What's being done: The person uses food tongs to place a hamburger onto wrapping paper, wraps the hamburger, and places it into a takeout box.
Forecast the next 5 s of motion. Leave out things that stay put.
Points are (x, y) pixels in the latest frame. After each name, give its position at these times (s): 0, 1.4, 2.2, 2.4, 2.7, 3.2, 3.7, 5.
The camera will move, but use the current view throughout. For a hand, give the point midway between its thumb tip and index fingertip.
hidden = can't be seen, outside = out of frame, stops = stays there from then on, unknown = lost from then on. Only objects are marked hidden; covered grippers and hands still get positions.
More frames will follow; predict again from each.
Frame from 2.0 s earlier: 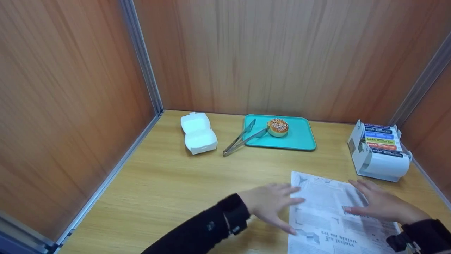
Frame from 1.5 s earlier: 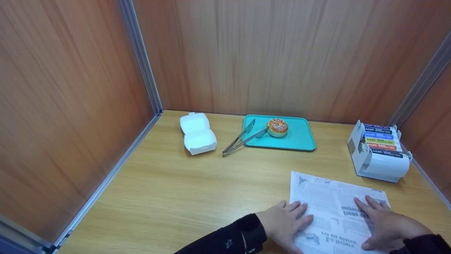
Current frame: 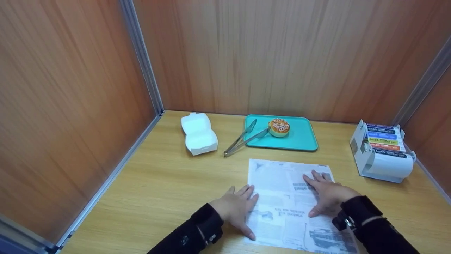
newsprint-patterned wrapping paper: (295, 203) (278, 190) stops
metal food tongs: (245, 138) (245, 138) (245, 138) (245, 138) (246, 138) (246, 137) (247, 136) (280, 139)

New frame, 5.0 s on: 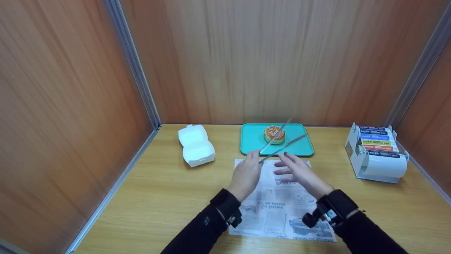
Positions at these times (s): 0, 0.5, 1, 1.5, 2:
metal food tongs: (275, 146) (292, 150) (296, 154) (299, 160) (297, 162)
left hand: (257, 157) (270, 169) (281, 172) (251, 157) (250, 161)
right hand: (278, 154) (279, 153) (287, 152) (289, 160) (288, 164)

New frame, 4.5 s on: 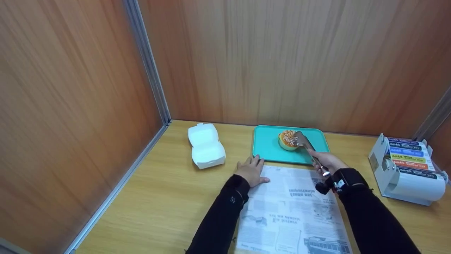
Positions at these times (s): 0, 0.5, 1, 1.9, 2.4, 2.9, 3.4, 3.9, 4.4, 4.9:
metal food tongs: (311, 152) (317, 150) (328, 166) (333, 206) (333, 211) (337, 211) (343, 177) (333, 159) stops
sesame-topped hamburger: (289, 140) (292, 139) (295, 153) (290, 193) (288, 198) stops
right hand: (306, 156) (312, 155) (326, 172) (330, 211) (331, 218) (336, 219) (338, 183) (333, 162) (333, 166) (336, 170)

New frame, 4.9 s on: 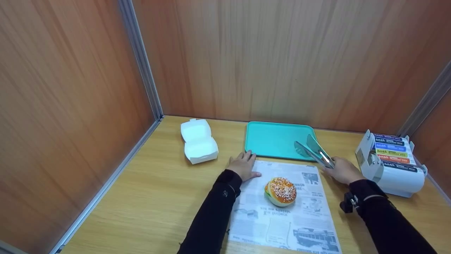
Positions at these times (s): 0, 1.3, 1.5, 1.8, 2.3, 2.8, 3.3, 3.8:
newsprint-patterned wrapping paper: (283, 203) (281, 203) (281, 203) (280, 204) (278, 204) (278, 204) (277, 204) (274, 199)
left hand: (255, 164) (249, 191) (246, 193) (245, 193) (240, 178) (242, 166) (243, 165) (243, 154)
right hand: (325, 165) (302, 200) (301, 204) (300, 206) (299, 208) (298, 208) (299, 208) (294, 203)

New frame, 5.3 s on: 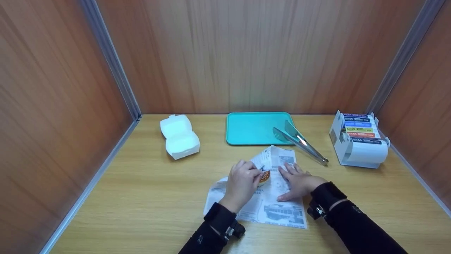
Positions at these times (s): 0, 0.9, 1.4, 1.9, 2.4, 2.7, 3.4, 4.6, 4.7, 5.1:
newsprint-patterned wrapping paper: (264, 190) (266, 189) (265, 191) (263, 187) (260, 184) (261, 184) (262, 184) (260, 183) (260, 183) (261, 179)
left hand: (259, 173) (263, 182) (262, 178) (256, 180) (257, 163) (259, 165) (258, 165) (257, 166) (258, 167) (259, 169)
right hand: (274, 184) (274, 184) (274, 184) (269, 167) (264, 178) (265, 179) (276, 191) (276, 197) (275, 194) (275, 188)

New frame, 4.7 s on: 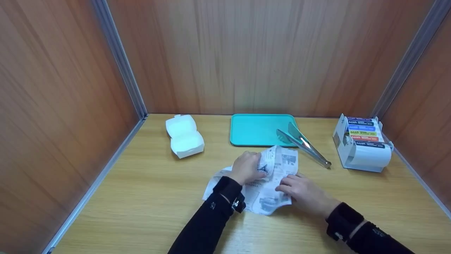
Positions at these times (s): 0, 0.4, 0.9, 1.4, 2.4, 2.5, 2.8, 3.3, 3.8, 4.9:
left hand: (261, 168) (262, 170) (260, 165) (260, 171) (251, 162) (252, 159) (254, 162) (258, 161) (264, 181) (261, 176)
right hand: (277, 195) (277, 188) (263, 167) (262, 166) (263, 166) (263, 166) (265, 165) (263, 165) (264, 160) (259, 163)

